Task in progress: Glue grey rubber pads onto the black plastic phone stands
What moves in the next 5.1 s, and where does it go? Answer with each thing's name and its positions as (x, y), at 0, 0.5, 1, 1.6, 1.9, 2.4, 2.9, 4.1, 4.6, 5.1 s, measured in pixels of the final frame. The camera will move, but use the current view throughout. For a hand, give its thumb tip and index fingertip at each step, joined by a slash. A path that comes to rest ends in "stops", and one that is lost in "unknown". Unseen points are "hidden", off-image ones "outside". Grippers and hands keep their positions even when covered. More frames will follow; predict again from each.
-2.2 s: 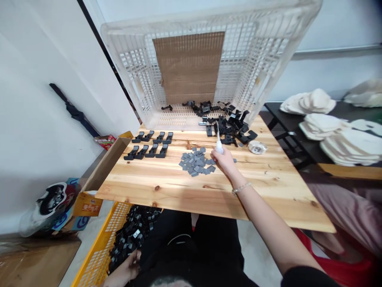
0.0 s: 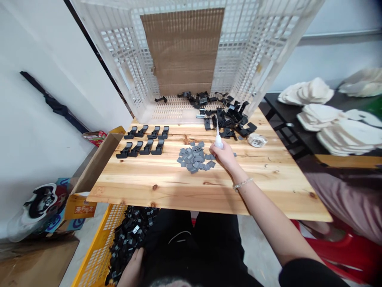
white glue bottle: hidden hidden (223, 139) (243, 132) (230, 129) (209, 135) (208, 147) (210, 142) (211, 143) (207, 145)
black plastic phone stand: hidden hidden hidden hidden hidden (188, 141) (188, 149) (186, 149) (184, 148) (181, 145)

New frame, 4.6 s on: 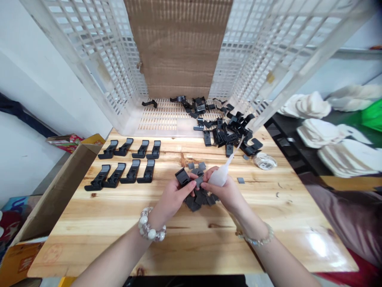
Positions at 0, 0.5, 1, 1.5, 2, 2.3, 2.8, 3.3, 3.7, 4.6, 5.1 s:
white glue bottle: (219, 175) (214, 177) (210, 177) (217, 175) (215, 175) (216, 177) (213, 180) (229, 165) (236, 160) (256, 167) (255, 168)
black plastic phone stand: (183, 179) (180, 178) (182, 179) (183, 179) (195, 186) (196, 187) (195, 182) (192, 182) (191, 181) (196, 185) (198, 186)
left hand: (196, 181)/(197, 179) (196, 179)/(197, 176) (199, 183)/(196, 177) (201, 184)/(198, 182) (209, 192)/(203, 179) (209, 194)/(203, 180) (202, 187)/(201, 181) (201, 183)/(198, 180) (199, 182)/(196, 179) (205, 189)/(201, 185) (205, 190)/(202, 186)
right hand: (201, 185)/(208, 180) (199, 182)/(204, 179) (195, 185)/(198, 179) (203, 180)/(203, 180) (202, 185)/(203, 182) (202, 188)/(204, 184) (196, 189)/(202, 183) (227, 162)/(225, 161) (236, 160)/(237, 160) (252, 161)/(255, 167) (249, 163)/(253, 167)

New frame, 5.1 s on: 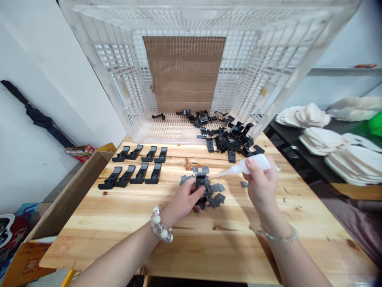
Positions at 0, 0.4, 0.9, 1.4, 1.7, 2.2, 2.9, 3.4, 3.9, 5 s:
white glue bottle: (253, 164) (251, 165) (253, 166) (249, 169) (248, 171) (237, 164) (220, 177) (220, 175) (219, 177) (216, 174)
black plastic phone stand: (201, 185) (201, 185) (201, 186) (200, 193) (200, 193) (199, 186) (202, 185) (204, 189) stops
right hand: (247, 159)/(253, 165) (246, 159)/(251, 165) (247, 160)/(251, 166) (241, 164)/(247, 168) (238, 167)/(245, 170) (235, 164)/(239, 162) (206, 180)/(209, 178) (207, 178)/(209, 178) (206, 178)/(209, 178) (205, 180)/(206, 174)

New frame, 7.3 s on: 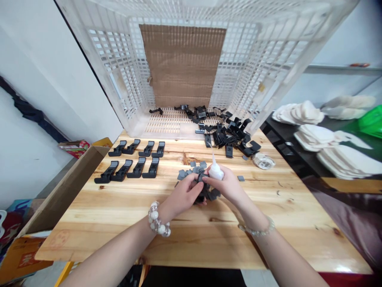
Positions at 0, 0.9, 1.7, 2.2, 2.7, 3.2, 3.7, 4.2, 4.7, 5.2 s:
white glue bottle: (215, 171) (221, 162) (228, 159) (245, 152) (227, 167) (227, 170) (223, 169) (218, 171) (220, 171) (221, 169)
black plastic phone stand: (202, 186) (170, 164) (100, 200) (97, 204) stops
grey rubber pad: (201, 178) (171, 158) (104, 193) stops
black plastic phone stand: (208, 140) (208, 140) (208, 140) (211, 141) (195, 141) (194, 196) (195, 182) (194, 180) (191, 175) (193, 175)
left hand: (207, 181)/(206, 183) (171, 159)/(171, 152) (103, 185)/(103, 180) (210, 149)/(211, 146) (195, 147)/(194, 147) (198, 196)/(194, 199) (198, 190)/(194, 183) (196, 185)/(195, 174) (194, 181)/(192, 170) (194, 182)/(193, 170)
right hand: (202, 178)/(206, 174) (209, 165)/(212, 167) (220, 160)/(222, 163) (233, 154)/(234, 156) (222, 182)/(221, 174) (222, 184)/(224, 178) (215, 183)/(216, 175) (203, 184)/(208, 177) (205, 182)/(209, 173) (205, 181)/(209, 173)

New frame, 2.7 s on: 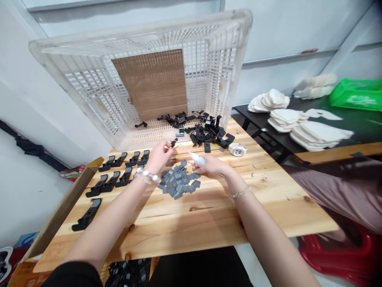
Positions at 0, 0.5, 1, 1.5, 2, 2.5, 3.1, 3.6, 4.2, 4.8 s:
white glue bottle: (199, 160) (199, 162) (192, 162) (186, 164) (188, 163) (188, 162) (189, 161) (188, 160) (186, 163) (180, 171)
black plastic phone stand: (173, 144) (174, 192) (173, 179) (171, 177) (167, 173) (169, 173) stops
left hand: (171, 149)/(171, 149) (175, 190)/(173, 194) (174, 185)/(172, 180) (170, 180)/(171, 172) (166, 177)/(166, 168) stops
right hand: (196, 174)/(195, 168) (197, 176)/(198, 171) (186, 175)/(188, 169) (176, 178)/(180, 172) (177, 176)/(180, 168) (177, 175)/(180, 167) (177, 174)/(179, 167) (177, 174)/(180, 167) (173, 176)/(177, 169) (172, 180)/(174, 175)

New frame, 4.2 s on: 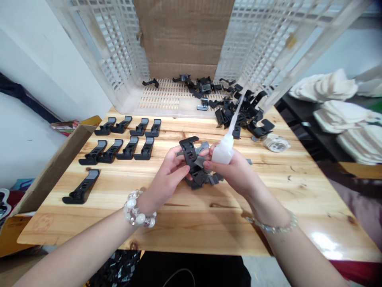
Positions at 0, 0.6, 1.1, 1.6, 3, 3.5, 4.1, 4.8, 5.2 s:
white glue bottle: (223, 150) (212, 160) (209, 162) (214, 159) (259, 146) (256, 147) (257, 150) (257, 136) (224, 147)
black plastic phone stand: (190, 155) (192, 153) (193, 157) (196, 165) (193, 165) (193, 166) (193, 166) (191, 162) (189, 160)
grey rubber pad: (200, 161) (196, 170) (194, 169) (196, 164) (193, 165) (193, 166) (193, 166) (190, 160) (189, 157)
left hand: (193, 165)/(190, 148) (194, 165)/(193, 150) (194, 166)/(195, 152) (199, 166)/(197, 164) (193, 164)/(191, 166) (194, 165)/(189, 166) (193, 164)/(189, 165) (190, 160)/(187, 161) (189, 157)/(186, 157)
right hand: (203, 164)/(206, 155) (198, 169)/(201, 163) (200, 167)/(202, 162) (201, 162)/(205, 159) (248, 140)/(257, 140) (242, 143)/(252, 141) (241, 146)/(252, 143) (262, 130)/(267, 135) (210, 158)/(217, 148)

